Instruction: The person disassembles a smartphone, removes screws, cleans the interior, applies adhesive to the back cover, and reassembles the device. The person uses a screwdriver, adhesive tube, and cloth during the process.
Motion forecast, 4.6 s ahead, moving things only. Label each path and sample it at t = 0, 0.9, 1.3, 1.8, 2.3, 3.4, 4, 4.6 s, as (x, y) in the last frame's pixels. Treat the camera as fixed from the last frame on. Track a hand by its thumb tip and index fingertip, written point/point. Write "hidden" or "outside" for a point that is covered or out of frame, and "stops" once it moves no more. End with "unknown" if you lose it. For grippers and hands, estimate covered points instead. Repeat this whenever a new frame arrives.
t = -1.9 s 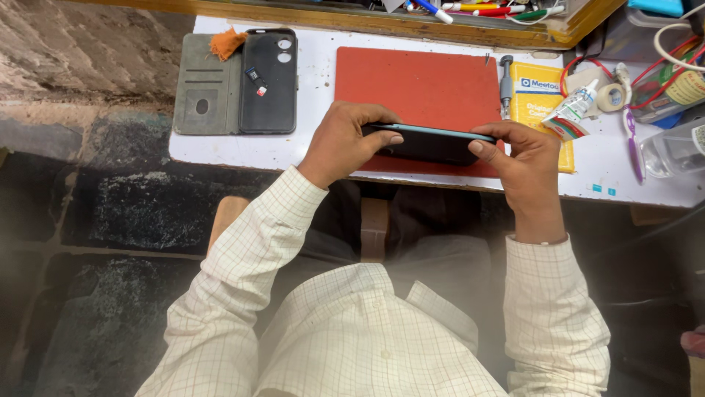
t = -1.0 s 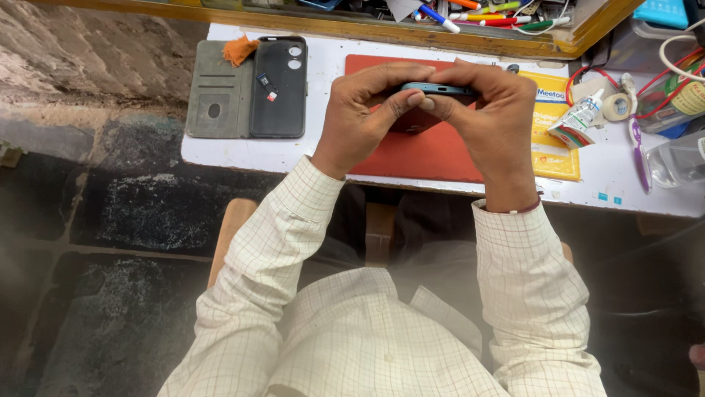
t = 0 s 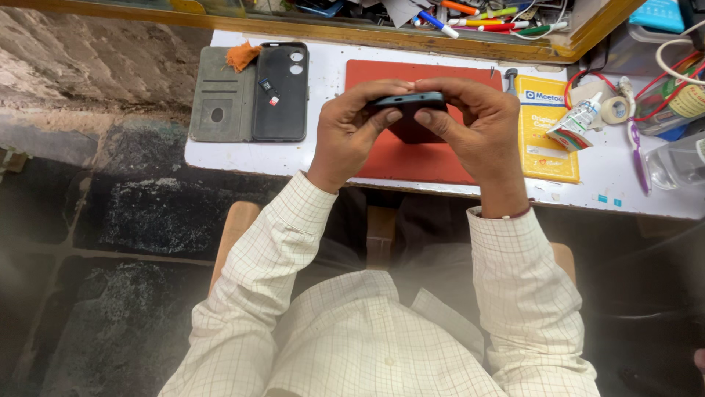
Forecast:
black smartphone: (413, 115) (405, 120) (412, 125) (452, 117) (417, 117) (419, 121) (415, 115) (413, 114)
left hand: (398, 115)/(400, 91) (381, 117)/(379, 108) (385, 115)/(383, 108) (429, 128)/(435, 113) (406, 124)/(398, 93) (384, 111)/(376, 84) (385, 111)/(382, 93) (384, 110)/(382, 90)
right hand: (419, 112)/(424, 84) (427, 122)/(435, 111) (463, 126)/(467, 116) (477, 113)/(491, 88) (439, 125)/(438, 109) (446, 119)/(453, 100) (553, 104)/(555, 96) (674, 141)/(683, 134)

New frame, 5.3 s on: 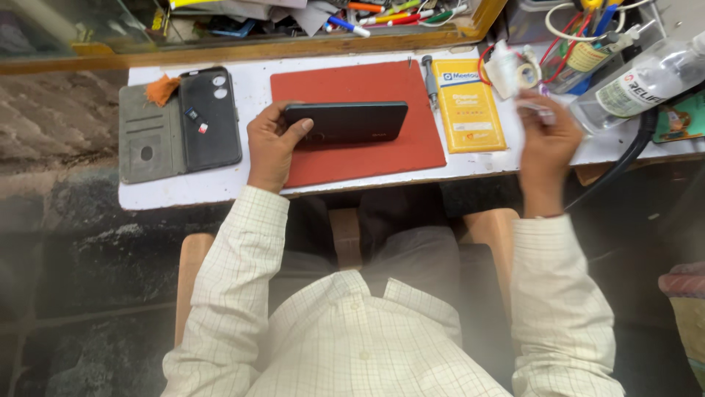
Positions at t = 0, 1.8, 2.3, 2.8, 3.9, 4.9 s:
small orange cloth: (162, 89) hidden hidden (640, 51) (599, 114) hidden
white adhesive tube: (504, 69) (458, 93) stops
left hand: (309, 123)/(303, 103) (303, 120)/(298, 103) (302, 117)/(297, 99) (312, 125)/(307, 117) (381, 161)/(370, 153) (404, 153)/(395, 127)

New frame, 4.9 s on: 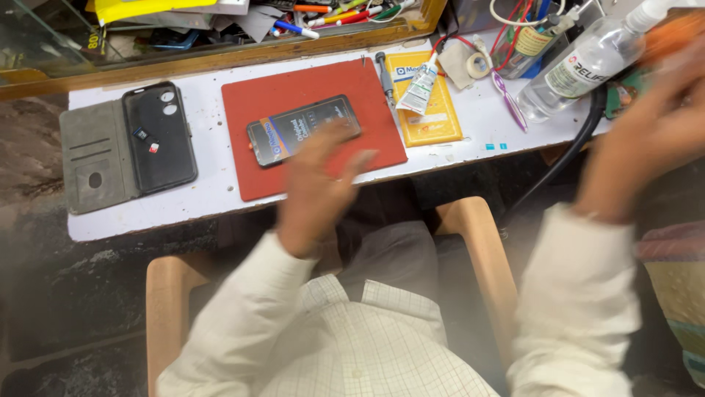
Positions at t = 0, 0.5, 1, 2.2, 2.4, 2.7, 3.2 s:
black smartphone: (304, 129) (301, 128) (315, 138) (314, 133) (311, 135) (312, 131) (309, 136)
small orange cloth: hidden hidden hidden (262, 120) (332, 98) (284, 109) (336, 93)
left hand: (366, 156)/(355, 130) (282, 171)/(247, 109) (288, 155)/(255, 121) (284, 144)/(278, 128) stops

